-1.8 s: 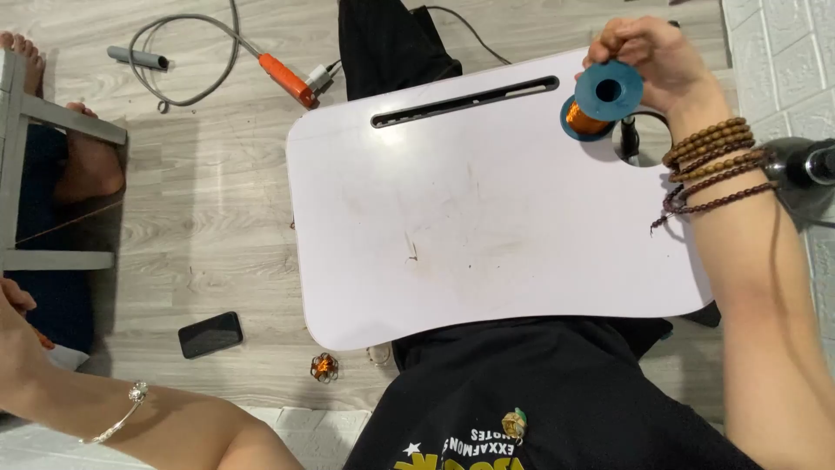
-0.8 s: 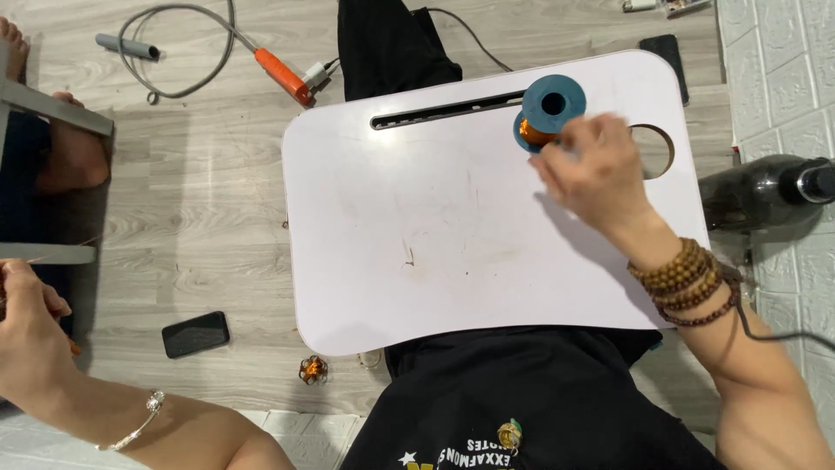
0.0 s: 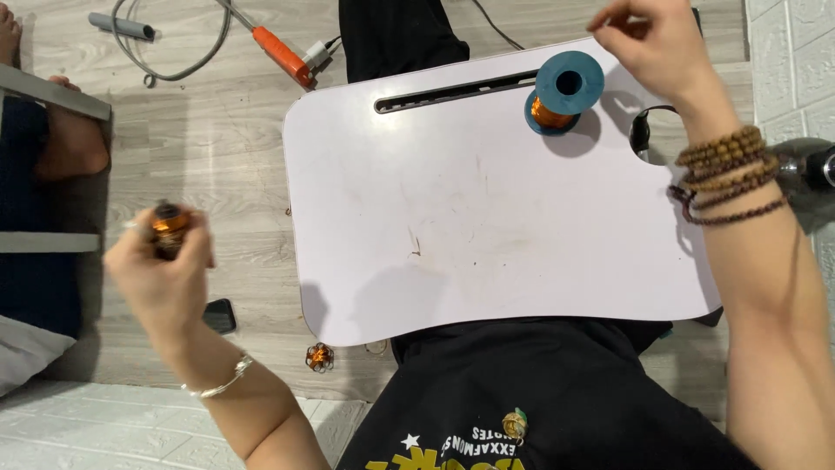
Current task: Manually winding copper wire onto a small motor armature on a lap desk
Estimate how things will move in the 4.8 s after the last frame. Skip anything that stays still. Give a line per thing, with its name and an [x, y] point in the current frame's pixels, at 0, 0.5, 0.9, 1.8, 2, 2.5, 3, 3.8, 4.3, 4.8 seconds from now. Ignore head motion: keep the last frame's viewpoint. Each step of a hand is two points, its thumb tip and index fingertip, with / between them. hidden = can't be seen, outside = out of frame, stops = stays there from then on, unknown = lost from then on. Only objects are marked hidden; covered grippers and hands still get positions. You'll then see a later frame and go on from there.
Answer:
small motor armature: [168, 235] [163, 235] [223, 229] [201, 215] [199, 217] [198, 221] [289, 200] [323, 150] [345, 160] [317, 158]
left hand: [202, 220]/[195, 211] [190, 226]/[190, 220] [247, 227]/[248, 221] [226, 215]/[227, 208] [222, 217]/[224, 210] [225, 216]/[224, 210] [317, 202]/[316, 199] [346, 155]/[350, 155] [365, 166]/[366, 167] [341, 160]/[344, 163]
right hand: [596, 30]/[591, 29] [523, 150]/[533, 156] [502, 48]/[504, 48] [581, 100]/[580, 74] [581, 104]/[585, 73] [510, 147]/[513, 147] [561, 17]/[554, 28] [513, 145]/[514, 153] [575, 158]/[593, 155] [533, 184]/[536, 180]

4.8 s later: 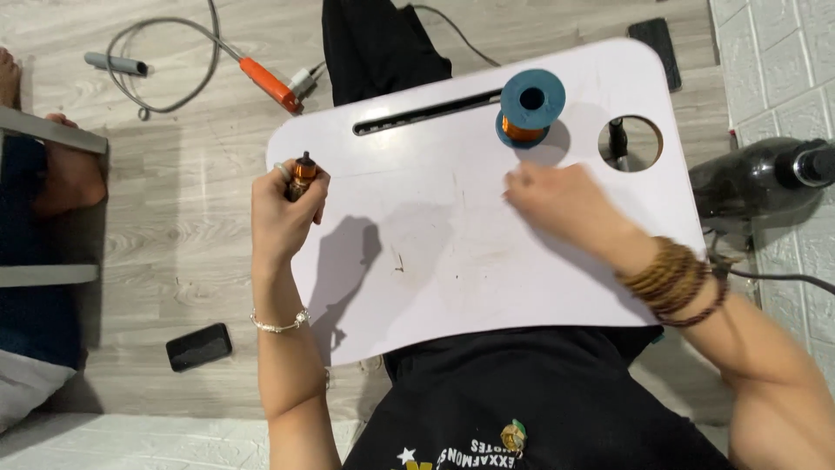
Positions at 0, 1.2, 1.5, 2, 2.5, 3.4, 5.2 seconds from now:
blue spool of copper wire: [528, 108] [528, 108] [528, 108] [528, 108] [531, 123] [524, 143] [592, 93]
small motor armature: [301, 180] [413, 154] [404, 160] [405, 157] [401, 153] [408, 161] [384, 209]
left hand: [324, 181]/[328, 183] [433, 151]/[433, 163] [425, 155]/[424, 171] [425, 153]/[426, 165] [419, 152]/[421, 160] [428, 155]/[424, 167] [379, 166]/[400, 180]
right hand: [515, 194]/[518, 189] [576, 118]/[572, 115] [536, 151]/[543, 153] [520, 179]/[533, 159] [537, 116]/[551, 93] [540, 160]/[557, 135] [650, 93]/[626, 81]

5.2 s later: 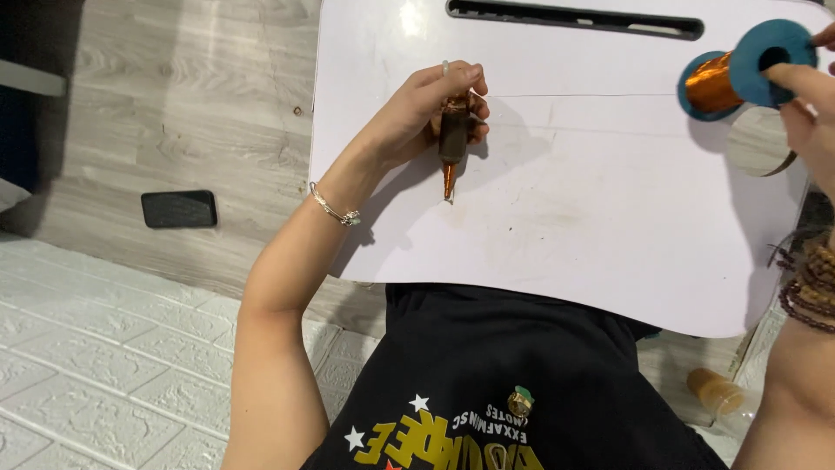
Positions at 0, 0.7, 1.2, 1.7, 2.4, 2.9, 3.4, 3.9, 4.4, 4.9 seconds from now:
blue spool of copper wire: [744, 74] [766, 74] [797, 74] stops
small motor armature: [454, 131] [423, 142] [434, 142] [446, 136] [460, 125] [451, 175] [443, 155] [429, 93] [423, 84] [415, 83]
left hand: [475, 72]/[483, 100] [453, 125]/[465, 102] [459, 114]/[469, 94] [468, 109]/[478, 84] [492, 108]/[490, 75] [481, 160]/[473, 148] [463, 159]/[473, 107] [458, 91]/[461, 76] [447, 99]/[447, 60] [446, 90]/[432, 49]

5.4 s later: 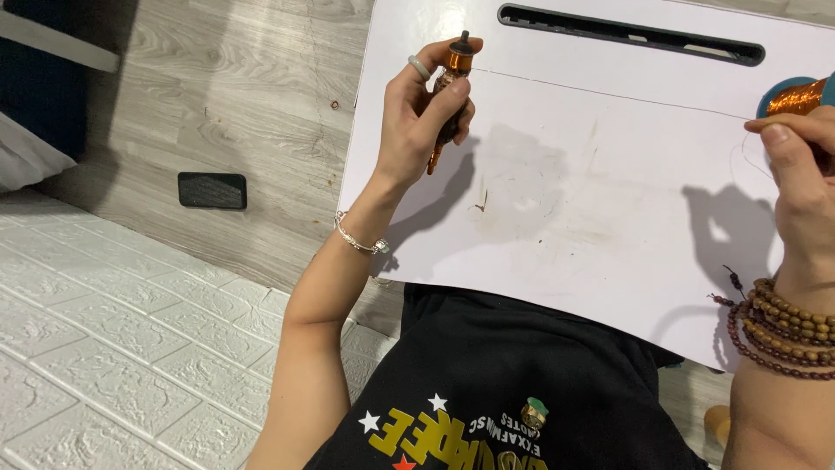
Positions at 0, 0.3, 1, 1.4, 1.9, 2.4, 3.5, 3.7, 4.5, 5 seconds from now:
small motor armature: [451, 91] [450, 93] [462, 90] [496, 102] [507, 129] [513, 153] [514, 145] [520, 147] [516, 149] [511, 156]
left hand: [466, 90]/[476, 46] [463, 82]/[476, 64] [488, 90]/[483, 90] [518, 120]/[518, 88] [524, 137]/[518, 107] [523, 145]/[524, 134] [530, 157]/[527, 131] [531, 151]/[527, 133] [535, 152]/[525, 132] [528, 159]/[524, 140]
right hand: [776, 125]/[756, 129] [793, 129]/[773, 125] [703, 128]/[757, 61] [564, 103]/[558, 57] [520, 126]/[524, 117] [572, 104]/[567, 109] [530, 148]/[543, 153] [533, 146]/[544, 150] [579, 128]/[581, 138] [593, 119]/[593, 130]

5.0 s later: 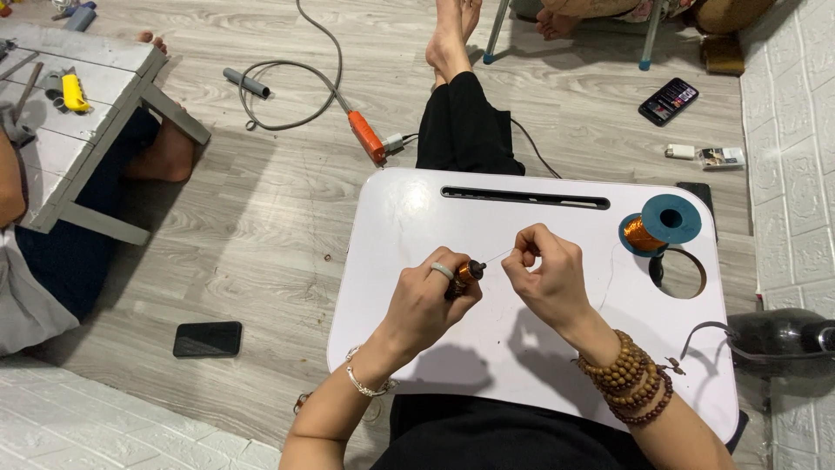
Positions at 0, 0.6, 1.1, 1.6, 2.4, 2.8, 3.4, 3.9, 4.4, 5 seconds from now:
small motor armature: [463, 277] [452, 280] [424, 288] [379, 304] [320, 312] [281, 305] [268, 288] [269, 268] [467, 294] [502, 284]
left hand: [476, 278]/[470, 265] [464, 278]/[464, 268] [434, 283]/[440, 280] [395, 293]/[402, 293] [352, 309]/[342, 296] [311, 293]/[305, 289] [296, 275]/[290, 271] [298, 254]/[292, 254] [487, 309]/[486, 287] [528, 304]/[529, 258]
right hand: [516, 250]/[517, 257] [545, 250]/[548, 254] [551, 248]/[557, 253] [567, 254]/[572, 259] [608, 256]/[615, 256] [620, 252]/[626, 253] [651, 251]/[653, 254] [699, 259]/[699, 255] [526, 308]/[523, 268] [552, 281]/[553, 278]

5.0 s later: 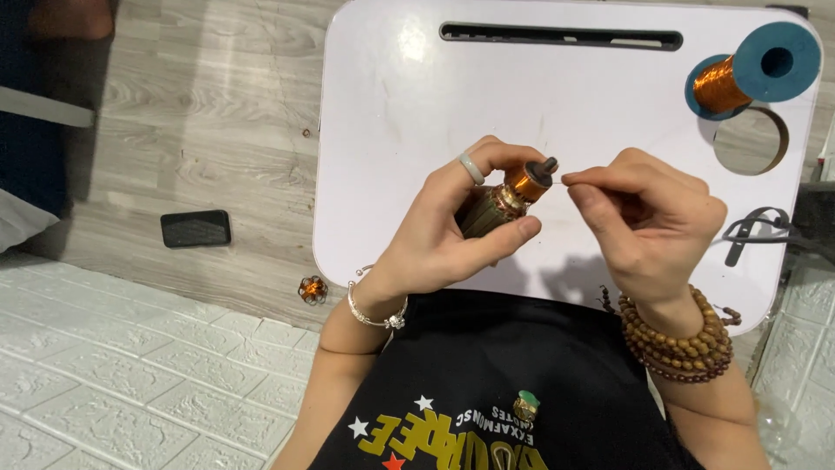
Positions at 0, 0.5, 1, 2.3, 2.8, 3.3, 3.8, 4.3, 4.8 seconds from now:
small motor armature: [502, 202] [509, 189] [511, 170] [536, 209] [578, 248] [594, 259] [595, 278] [605, 301] [596, 283]
left hand: [537, 227]/[542, 164] [530, 209]/[546, 155] [520, 176]/[541, 140] [557, 230]/[591, 169] [584, 263]/[582, 224] [584, 270]/[587, 244] [589, 285]/[586, 260] [594, 297]/[587, 281] [588, 288]/[583, 264]
right hand: [571, 186]/[573, 183] [611, 196]/[610, 194] [633, 199]/[634, 199] [657, 163]/[653, 162] [636, 154]/[630, 150] [609, 217]/[662, 116] [614, 241]/[620, 231] [618, 243]/[622, 230] [606, 220]/[608, 209]

